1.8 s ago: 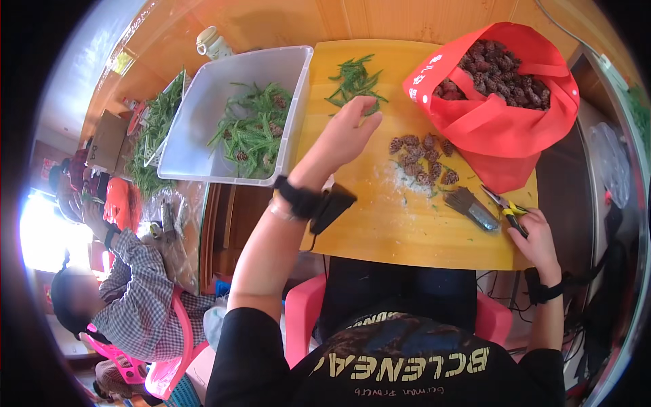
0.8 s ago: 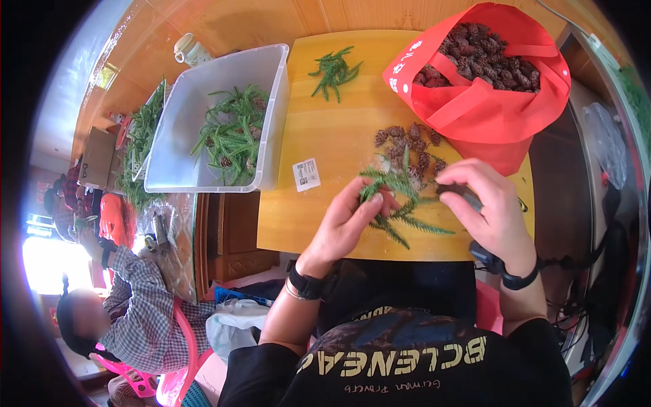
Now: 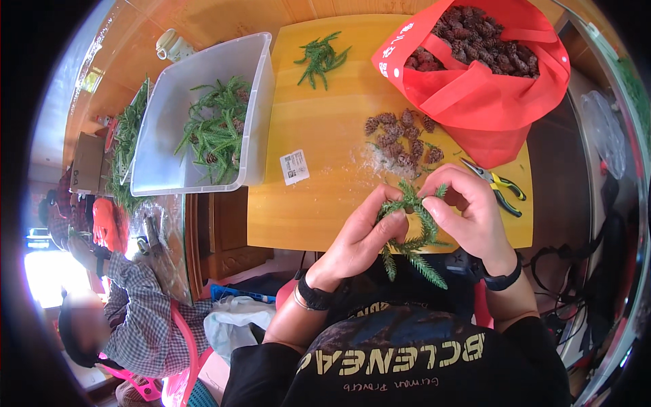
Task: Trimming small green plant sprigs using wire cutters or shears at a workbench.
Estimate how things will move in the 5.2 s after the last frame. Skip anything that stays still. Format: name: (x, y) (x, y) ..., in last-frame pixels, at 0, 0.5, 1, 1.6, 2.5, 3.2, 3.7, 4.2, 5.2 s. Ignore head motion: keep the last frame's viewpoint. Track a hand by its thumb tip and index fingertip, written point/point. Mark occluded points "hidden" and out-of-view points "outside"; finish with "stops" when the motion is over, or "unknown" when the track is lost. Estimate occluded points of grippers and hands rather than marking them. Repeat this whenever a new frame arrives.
green pine sprig: (415, 222) (415, 228) (413, 228) (388, 217) (396, 221) (392, 217) (410, 249) (408, 256) (407, 266)
yellow and black pliers: (496, 184) (496, 184) (496, 184) (496, 184) (496, 184) (496, 184) (493, 186) (500, 192) (455, 224)
left hand: (400, 213)/(405, 207) (396, 213)/(405, 212) (394, 216)/(400, 212) (368, 206)/(375, 197) (409, 231)/(398, 189) (401, 214)/(390, 194) (415, 228)/(403, 206) (412, 231)/(405, 202) (413, 239)/(407, 207)
right hand: (430, 205)/(428, 197) (430, 207)/(424, 202) (430, 213)/(424, 205) (449, 179)/(448, 165) (419, 215)/(423, 204) (406, 236)/(412, 227) (494, 200)/(503, 176) (512, 209)/(514, 190) (452, 252)/(485, 245)

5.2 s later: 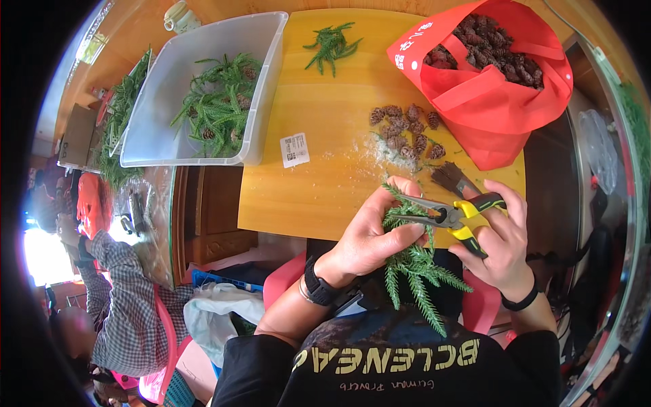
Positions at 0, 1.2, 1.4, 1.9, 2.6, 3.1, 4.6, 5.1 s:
green pine sprig: (413, 254) (431, 256) (431, 253) (432, 242) (437, 232) (438, 234) (429, 233) (457, 255)
yellow and black pliers: (458, 217) (446, 232) (444, 232) (441, 225) (434, 214) (434, 208) (487, 175) (506, 199)
left hand: (420, 227)/(414, 195) (408, 224)/(413, 217) (409, 228)/(411, 218) (403, 224)/(406, 215) (397, 215)/(400, 208) (391, 209)/(397, 201) (390, 209)/(394, 201) (396, 213)/(397, 205)
right hand: (453, 244)/(486, 240) (453, 262)/(462, 231) (456, 261)/(460, 229) (458, 251)/(468, 228) (460, 242)/(468, 224) (465, 231)/(474, 218) (488, 215)/(498, 201) (507, 220)/(513, 217)

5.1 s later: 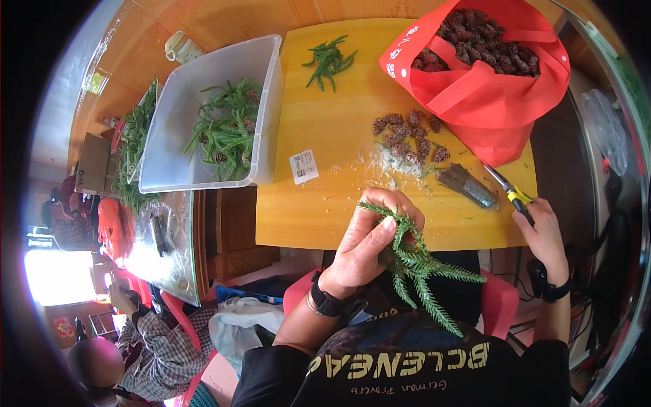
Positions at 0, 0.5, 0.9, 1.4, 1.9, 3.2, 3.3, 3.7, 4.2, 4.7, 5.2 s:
green pine sprig: (415, 256) (379, 217) (362, 183) stops
yellow and black pliers: (514, 194) (512, 196) (533, 209) stops
small brown pine cone: hidden hidden hidden hidden (411, 166) (412, 194) (411, 194) (420, 205) (426, 211) (422, 206) (429, 210)
thin brown wire: hidden hidden hidden hidden (454, 177) (419, 183) (417, 185) (425, 192) (435, 201) (401, 191) hidden
left hand: (395, 220)/(397, 212) (369, 187)/(362, 175) (398, 162)/(407, 139) (397, 159)/(399, 144) (393, 174)/(396, 146) (405, 207)/(408, 174) (403, 207)/(408, 175) (408, 207)/(418, 183) (413, 217)/(421, 195) (400, 196)/(416, 193) (415, 201)/(419, 197)
right hand: (519, 216)/(524, 212) (514, 218)/(522, 211) (466, 181)/(472, 175) (431, 161)/(434, 160) (463, 182)/(472, 173) (445, 199)/(440, 183) (445, 199)/(438, 182) (451, 206)/(423, 183) (453, 202)/(431, 171) (442, 204)/(437, 190) (454, 207)/(418, 184)

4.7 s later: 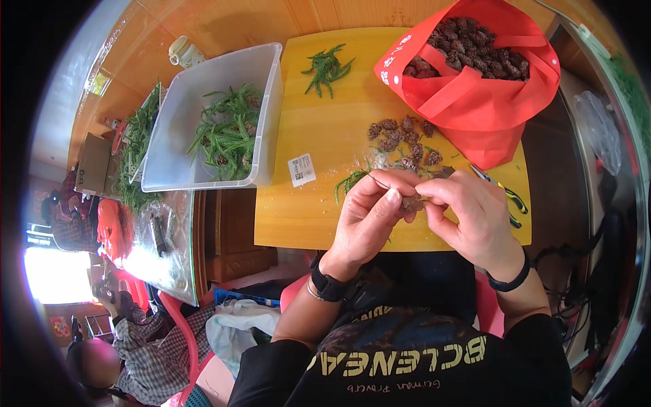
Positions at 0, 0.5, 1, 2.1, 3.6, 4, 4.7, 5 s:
thin brown wire: (392, 189) hidden hidden (410, 185) (413, 186) (411, 184) (414, 192) (417, 200)
left hand: (391, 193)/(406, 190) (406, 199)/(409, 195) (417, 214)/(419, 201) (406, 201)/(409, 193) (394, 199)/(399, 190) (396, 200)/(398, 186) (398, 203)/(400, 193) (395, 204)/(399, 195)
right hand: (432, 202)/(425, 186) (444, 205)/(408, 182) (442, 217)/(399, 194) (446, 208)/(432, 197) (456, 191)/(458, 158) (424, 196)/(425, 186) (431, 193)/(430, 190) (427, 200)/(426, 194)

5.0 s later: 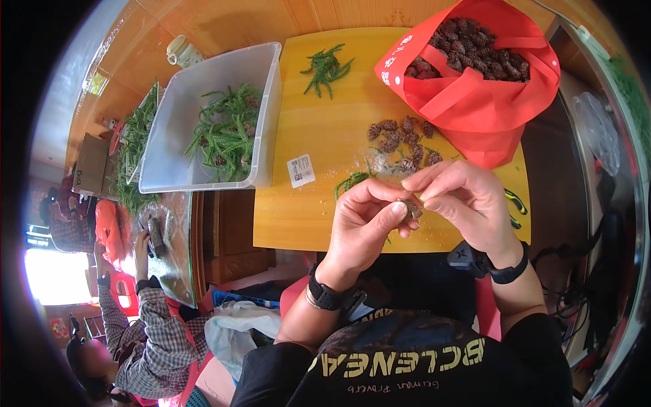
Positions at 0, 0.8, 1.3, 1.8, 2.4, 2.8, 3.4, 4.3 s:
yellow and black pliers: (513, 201) (513, 201) (513, 201) (513, 201) (513, 201) (513, 201) (508, 197) (463, 213)
small brown pine cone: (410, 211) (410, 221) (412, 222) (420, 217) (415, 214) (404, 207) (396, 199) (404, 207)
thin brown wire: (419, 202) (433, 204) (424, 209) (445, 207) (426, 206) (424, 201) (399, 184) (409, 190)
left hand: (397, 207)/(401, 198) (398, 217)/(400, 206) (405, 217)/(405, 209) (413, 218)/(412, 210) (408, 212)/(408, 206) (397, 206)/(396, 195) (377, 190)/(385, 181) (390, 202)/(390, 193)
right hand: (429, 202)/(429, 196) (426, 220)/(420, 203) (422, 218)/(427, 210) (422, 212)/(434, 207) (425, 218)/(436, 212) (475, 204)/(478, 182) (516, 210)/(524, 206) (467, 235)/(486, 226)

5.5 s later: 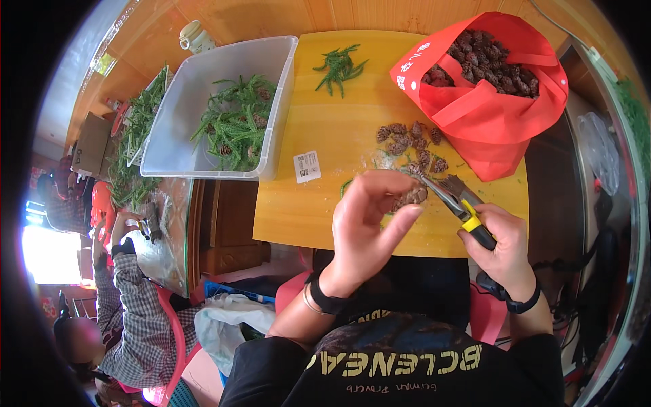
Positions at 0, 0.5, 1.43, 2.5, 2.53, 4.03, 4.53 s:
green pine sprig: (347, 186) (347, 186) (347, 186) (395, 200) (395, 200) (411, 210) (411, 214)
yellow and black pliers: (467, 215) (469, 215) (506, 213) stops
small brown pine cone: (413, 195) (415, 189) (437, 211) (422, 220) (422, 220) hidden hidden
thin brown wire: (415, 178) (414, 176) hidden (420, 207) (420, 207) hidden hidden
left hand: (407, 199)/(406, 183) (410, 199)/(407, 185) (433, 222)/(429, 205) (381, 198)/(384, 178) (384, 200)/(385, 182) (394, 207)/(415, 179) (396, 211)/(403, 180)
right hand: (464, 236)/(478, 231) (467, 236)/(477, 228) (504, 218)/(510, 207) (415, 224)/(407, 210) (416, 224)/(407, 210) (435, 238)/(420, 239) (441, 235)/(431, 234)

